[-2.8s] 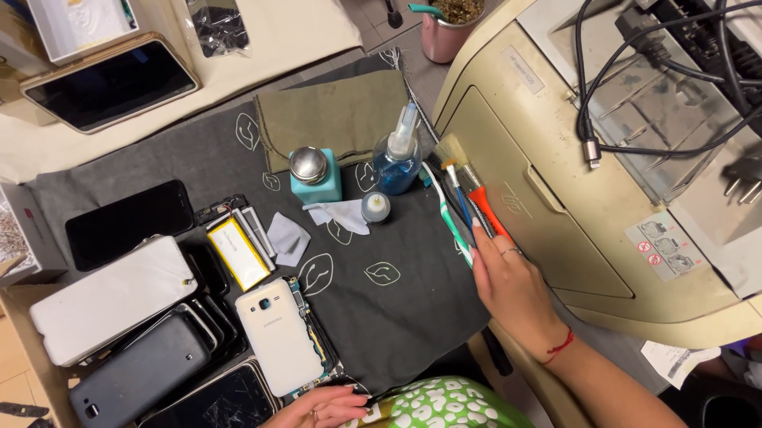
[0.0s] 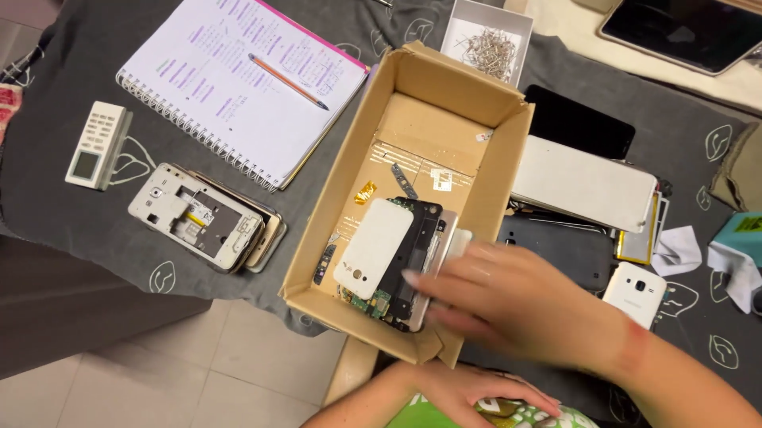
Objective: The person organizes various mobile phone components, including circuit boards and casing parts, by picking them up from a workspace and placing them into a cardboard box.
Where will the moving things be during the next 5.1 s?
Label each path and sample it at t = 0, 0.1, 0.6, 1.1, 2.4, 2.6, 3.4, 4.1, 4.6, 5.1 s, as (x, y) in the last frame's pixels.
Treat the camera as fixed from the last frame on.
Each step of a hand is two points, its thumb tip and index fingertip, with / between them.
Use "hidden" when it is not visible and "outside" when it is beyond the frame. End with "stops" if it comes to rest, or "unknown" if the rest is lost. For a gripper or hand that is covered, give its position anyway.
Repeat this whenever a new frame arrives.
white phone back cover: (374, 247) (374, 247) (365, 244) (511, 321) (624, 313) (639, 308) stops
green circuit board: (371, 302) (371, 302) (371, 302) (371, 302) (371, 302) (371, 302) (371, 302) (366, 268) (367, 254) (442, 275)
left hand: outside/(551, 413) outside/(554, 414) (499, 424)/(549, 403) outside/(554, 406) outside/(560, 394) (529, 427)/(556, 393) outside/(557, 395) outside/(554, 401) outside/(557, 403) outside/(547, 397)
right hand: (440, 321)/(420, 297) (407, 279)/(390, 258) (382, 256)/(379, 251) (564, 337)/(547, 321) (641, 323)/(654, 316) (655, 326)/(666, 318) (584, 266)/(583, 268) (386, 305)/(366, 290) (367, 313)/(376, 308) (457, 339)/(461, 309)

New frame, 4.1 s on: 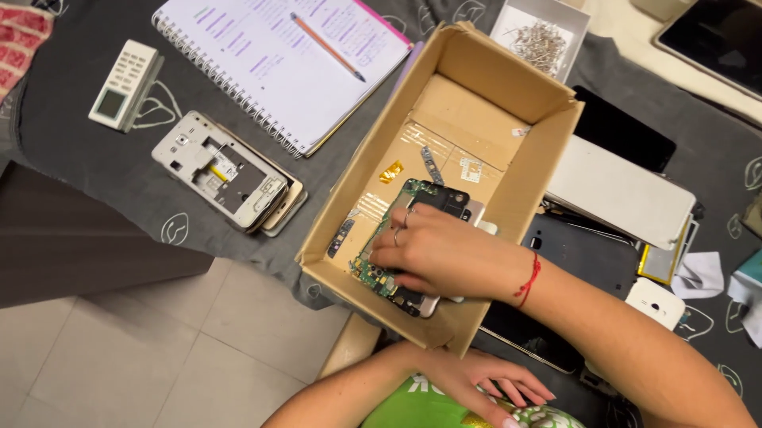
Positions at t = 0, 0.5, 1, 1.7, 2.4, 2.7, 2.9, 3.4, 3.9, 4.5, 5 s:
green circuit board: (381, 241) (387, 226) (492, 246) (745, 363) (689, 361) (700, 363) (709, 351) stops
black Samsung back cover: (435, 208) (435, 208) (435, 208) (435, 208) (435, 208) (435, 208) (435, 208) (435, 208) (435, 208) (378, 226) (379, 227)
left hand: (507, 421)/(549, 400) (512, 426)/(551, 403) (508, 425)/(543, 395) (515, 393)/(526, 378) (493, 394)/(513, 369) (498, 394)/(517, 369) (516, 395)/(526, 370) (519, 407)/(554, 383) (507, 417)/(547, 394) (513, 404)/(545, 394) (513, 406)/(545, 393)
right hand: (396, 282)/(378, 263) (378, 285)/(386, 282) (486, 309)/(494, 280) outside (743, 341)/(739, 332) (746, 349)/(746, 340) (759, 354)/(761, 344) (728, 359)/(736, 371) (462, 273)/(442, 260) (386, 258)/(375, 248) (389, 250)/(375, 239)

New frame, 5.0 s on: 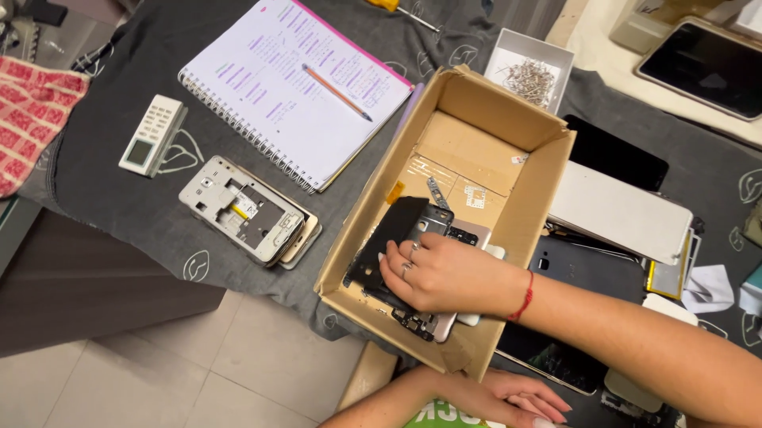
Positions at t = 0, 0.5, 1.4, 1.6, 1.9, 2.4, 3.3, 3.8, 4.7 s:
black Samsung back cover: (391, 250) (579, 288) (698, 386) (699, 385) (693, 381) (726, 397) stops
blue-grey metal phone housing: (432, 226) (432, 226) (432, 226) (432, 226) (432, 226) (432, 226) (411, 251) (401, 257) (748, 321)
left hand: (533, 424)/(564, 410) (531, 421)/(560, 405) (547, 404)/(560, 389) (548, 405)/(560, 388) (550, 399)/(561, 385) (552, 399)/(562, 386) (534, 427)/(561, 409) outside/(559, 410) (546, 427)/(569, 405)
right hand: (401, 271)/(387, 261) (637, 293)/(639, 298) (750, 380)/(744, 365) (748, 379)/(751, 362) (738, 374)/(755, 361) outside (451, 239)/(461, 215) (431, 221)/(435, 209) outside

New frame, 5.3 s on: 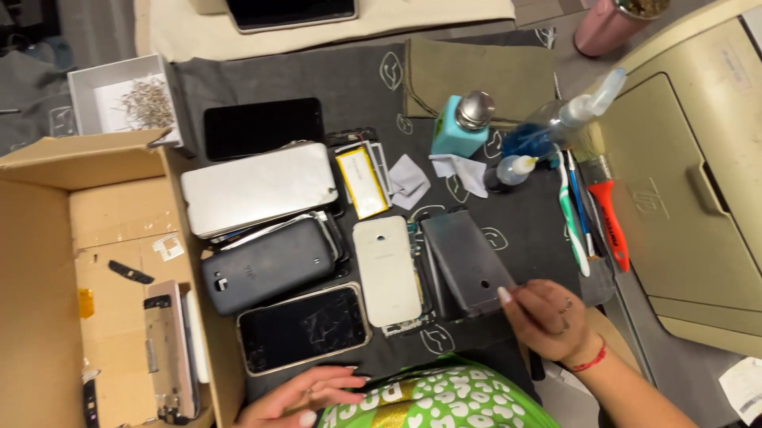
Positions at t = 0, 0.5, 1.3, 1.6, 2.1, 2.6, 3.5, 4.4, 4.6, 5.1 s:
blue-grey metal phone housing: (469, 262) (455, 268) (453, 263) (444, 260) stops
left hand: (311, 411)/(349, 371) (316, 402)/(347, 360) (312, 404)/(347, 362) (311, 402)/(347, 362) (307, 406)/(343, 372) (301, 422)/(336, 385) (324, 423)/(350, 392) (326, 414)/(352, 384) (326, 415)/(352, 383) (321, 420)/(347, 387)
right hand: (505, 299)/(505, 298) (475, 323)/(479, 300) (474, 319)/(472, 295) (497, 292)/(493, 286) outside/(473, 364) (501, 419)/(479, 410) (159, 361)/(142, 344) (189, 370)/(163, 291) (193, 362)/(164, 286) (190, 350)/(167, 284)

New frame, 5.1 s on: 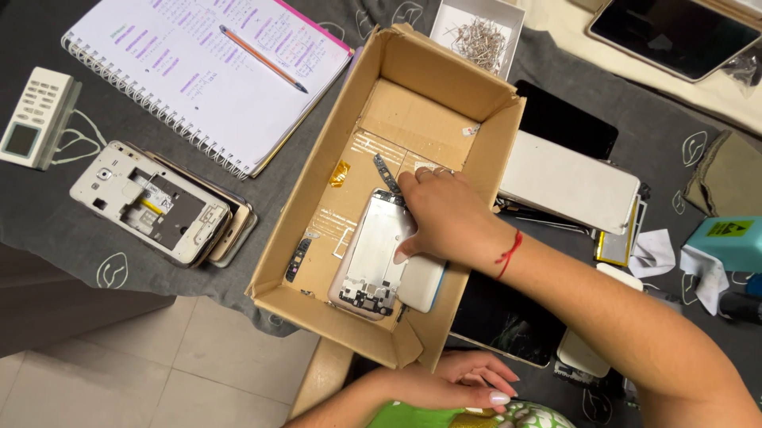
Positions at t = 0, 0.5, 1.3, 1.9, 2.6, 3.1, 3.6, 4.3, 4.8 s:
silver metal phone midframe plate: (376, 253) (386, 265) (714, 359) (660, 351) (667, 351) (670, 314) stops
rose-gold Samsung back cover: (357, 308) (357, 308) (357, 308) (357, 308) (357, 308) (357, 308) (380, 254) (378, 258) (452, 270)
left hand: (497, 400)/(514, 385) (498, 402)/(514, 383) (498, 394)/(519, 374) (510, 392)/(524, 372) (510, 389)/(524, 372) (503, 391)/(527, 376) (504, 401)/(521, 386) stops
right hand: (397, 264)/(409, 199) (401, 244)/(423, 227) outside (686, 312)/(679, 298) (689, 321)/(695, 300) (612, 331)/(629, 302) (405, 239)/(422, 209) (390, 237)/(407, 212) (504, 230)/(508, 222)

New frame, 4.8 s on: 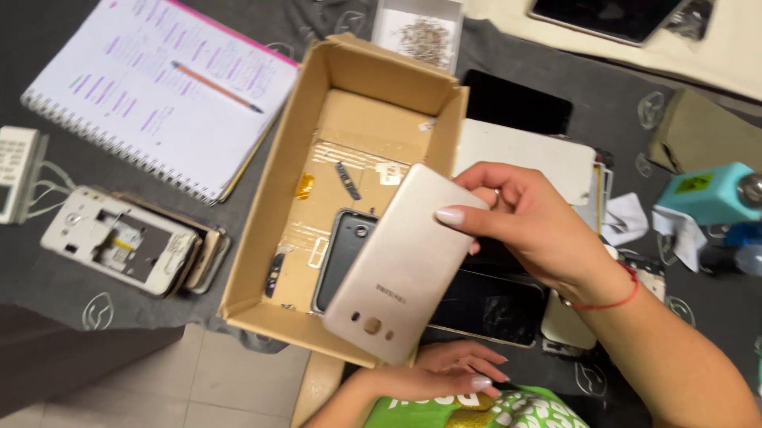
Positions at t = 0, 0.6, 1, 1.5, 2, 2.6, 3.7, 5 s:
rose-gold Samsung back cover: (405, 264) (651, 300) (656, 326) (637, 319) (643, 315) (657, 348) stops
rounded black phone back cover: (344, 256) (344, 256) (344, 256) (344, 256) (344, 256) (344, 256) (347, 278) (642, 290)
left hand: (483, 385)/(503, 366) (479, 374)/(500, 360) (478, 367)/(498, 355) (483, 373)/(499, 357) (483, 371)/(499, 355) (482, 376)/(507, 357) (476, 390)/(497, 369) (484, 375)/(504, 360)
right hand: (443, 217)/(448, 209) (708, 250)/(688, 248) (681, 272)/(662, 268) (654, 330)/(660, 259) (678, 275)/(664, 258) (605, 254)/(622, 238) (380, 273)/(339, 232) (653, 262)/(668, 228)

